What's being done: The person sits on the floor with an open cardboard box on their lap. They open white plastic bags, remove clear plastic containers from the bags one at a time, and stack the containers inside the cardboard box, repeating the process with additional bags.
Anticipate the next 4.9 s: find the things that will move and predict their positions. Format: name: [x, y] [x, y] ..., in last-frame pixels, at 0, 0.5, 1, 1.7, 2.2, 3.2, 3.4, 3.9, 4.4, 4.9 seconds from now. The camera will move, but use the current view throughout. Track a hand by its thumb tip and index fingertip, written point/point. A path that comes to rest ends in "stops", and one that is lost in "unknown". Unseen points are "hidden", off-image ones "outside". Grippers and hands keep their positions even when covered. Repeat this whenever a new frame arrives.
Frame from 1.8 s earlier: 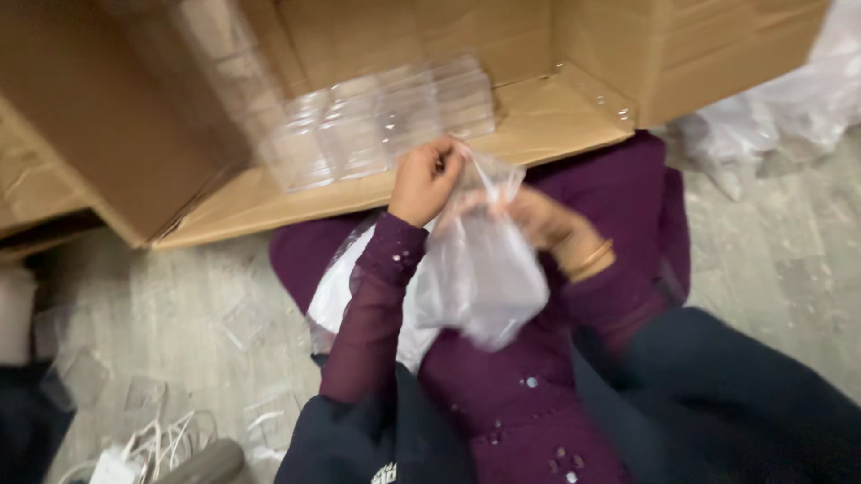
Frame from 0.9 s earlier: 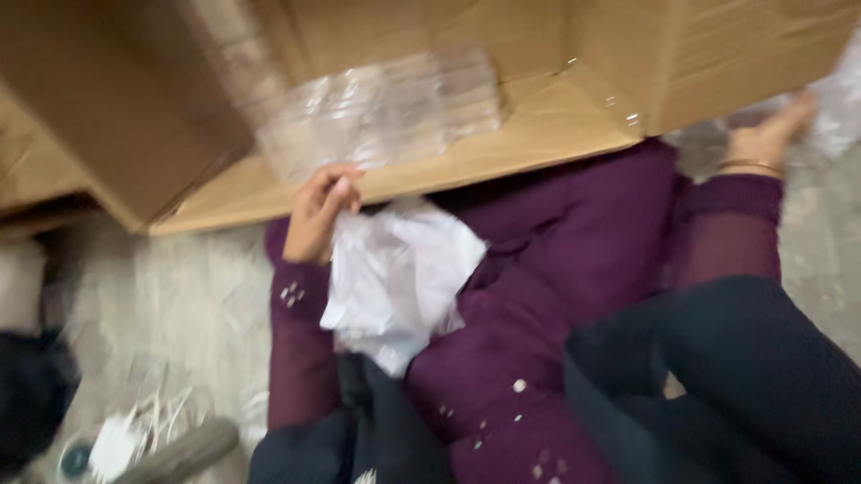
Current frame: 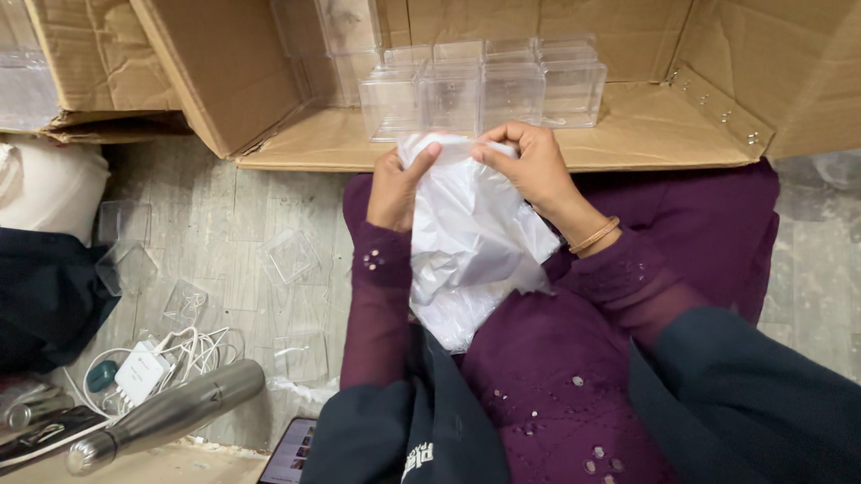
thin white plastic bag: [464, 215] [457, 206] [471, 160] [519, 165] [485, 164] [833, 204] stops
thin white plastic bag: hidden hidden hidden hidden [480, 253] [471, 244] [471, 243] [474, 234] [478, 146] [468, 174]
clear plastic container: [513, 97] [513, 97] [514, 136] [515, 178] [487, 165] hidden hidden hidden hidden hidden
clear plastic container: [451, 100] [451, 100] [451, 100] [451, 100] [451, 100] [451, 100] [451, 100] [451, 100] [464, 102] [467, 151]
left hand: [432, 147]/[436, 135] [420, 142]/[434, 147] [441, 99]/[432, 79] [482, 91]/[490, 80] [436, 167]/[434, 148] [450, 154]/[463, 141] [449, 154]/[463, 142] [437, 146]/[452, 155] [428, 103]/[432, 76] [426, 117]/[422, 104]
right hand: [480, 153]/[479, 149] [472, 124]/[459, 117] [516, 83]/[507, 73] [571, 99]/[560, 80] [518, 148]/[511, 141] [800, 134]/[814, 118] [499, 178]/[498, 158] [496, 139]/[482, 136] [502, 86]/[485, 68] [507, 104]/[485, 79]

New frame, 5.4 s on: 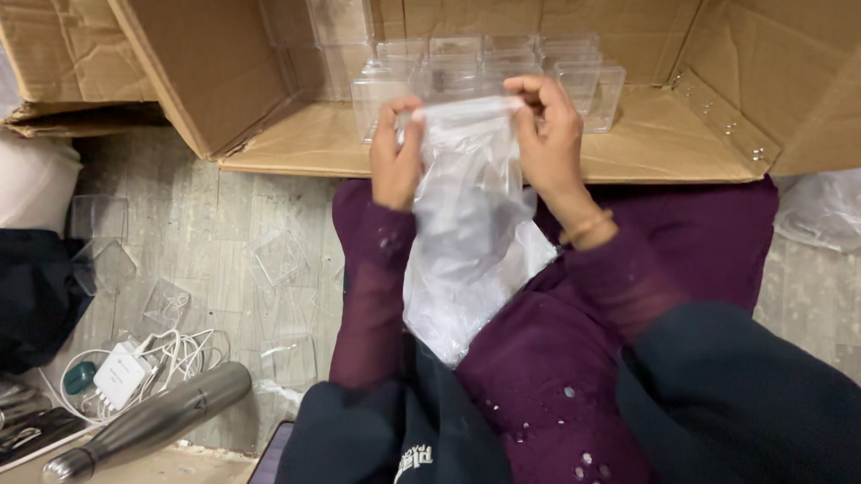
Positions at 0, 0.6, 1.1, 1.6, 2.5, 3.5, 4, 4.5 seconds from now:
thin white plastic bag: [468, 181] [460, 272] [828, 273] [846, 205] stops
thin white plastic bag: hidden hidden [360, 207] [389, 223] [426, 199] [402, 161] [393, 250] [364, 245]
clear plastic container: [468, 202] [455, 281] [801, 278] hidden hidden hidden hidden hidden
clear plastic container: [378, 102] [378, 102] [344, 101] [386, 113] hidden hidden hidden hidden
row of clear plastic containers: [340, 30] [340, 30] [340, 30] [340, 30] outside outside [496, 117] [470, 117]
left hand: [419, 123]/[419, 122] [459, 149]/[458, 154] [350, 120]/[314, 81] [374, 131]/[360, 100] [385, 106]/[373, 111] [334, 45]/[310, 49] [388, 152]/[362, 129] [354, 149]/[348, 132]
right hand: [523, 112]/[512, 99] [501, 191]/[481, 205] outside/[838, 297] outside outside outside [621, 146]/[641, 102] [590, 136]/[619, 89]

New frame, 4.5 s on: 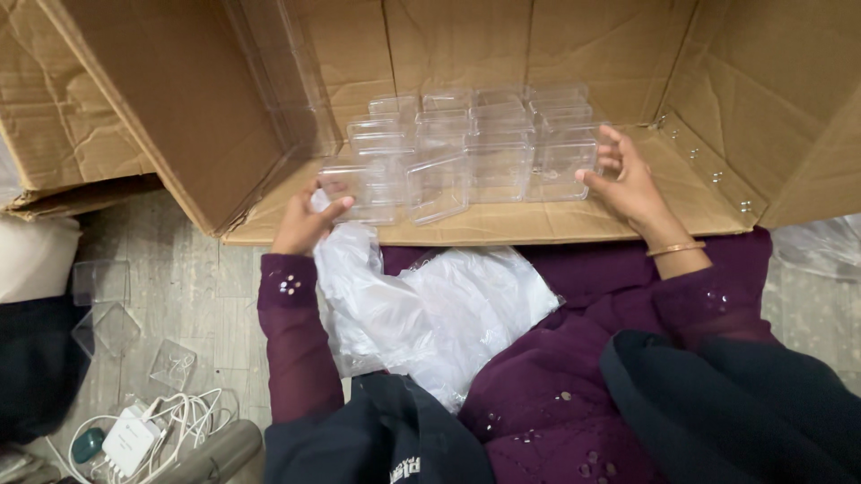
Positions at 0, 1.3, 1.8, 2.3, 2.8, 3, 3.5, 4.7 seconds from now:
thin white plastic bag: [366, 293] [358, 195] [378, 159] [338, 196] [378, 249] [376, 248] [425, 252] [431, 289]
row of clear plastic containers: [464, 181] [482, 159] stops
row of clear plastic containers: [285, 74] [285, 74] [295, 43] [407, 63] [482, 174] [480, 173] [487, 179] [487, 179]
left hand: [351, 202]/[343, 183] [315, 142]/[313, 158] [312, 141]/[323, 144] [236, 137]/[262, 134] [354, 198]/[335, 187] [356, 196]/[336, 182] [419, 185]/[386, 164] [403, 208]/[404, 196]
right hand: [580, 176]/[604, 128] [372, 36]/outside unknown

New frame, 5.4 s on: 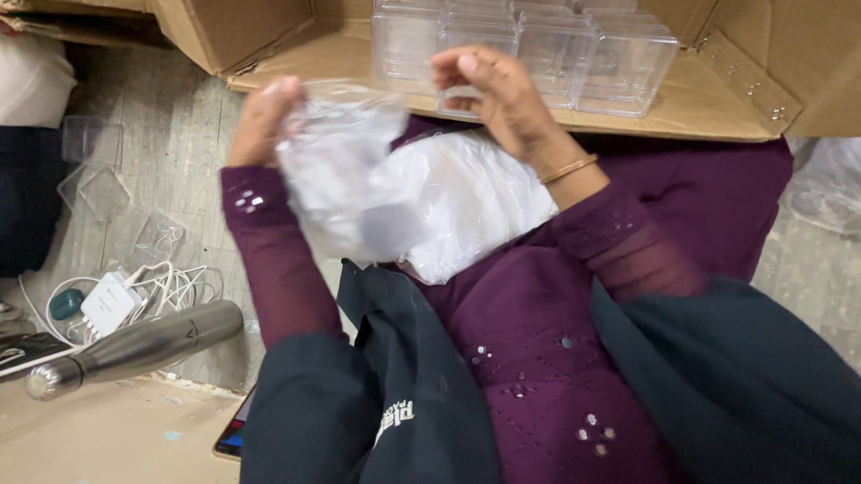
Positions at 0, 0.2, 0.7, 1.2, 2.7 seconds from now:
thin white plastic bag: [343, 168] [288, 201] [406, 179] [457, 143] [824, 243]
left hand: [292, 86]/[301, 103] [231, 129]/[246, 146] [360, 84]/[373, 103] [438, 79]/[421, 87] [396, 65]/[364, 63]
right hand: [476, 61]/[452, 72] [507, 35]/[482, 42] [437, 72]/[421, 48] [531, 63]/[523, 63] outside/[853, 270]

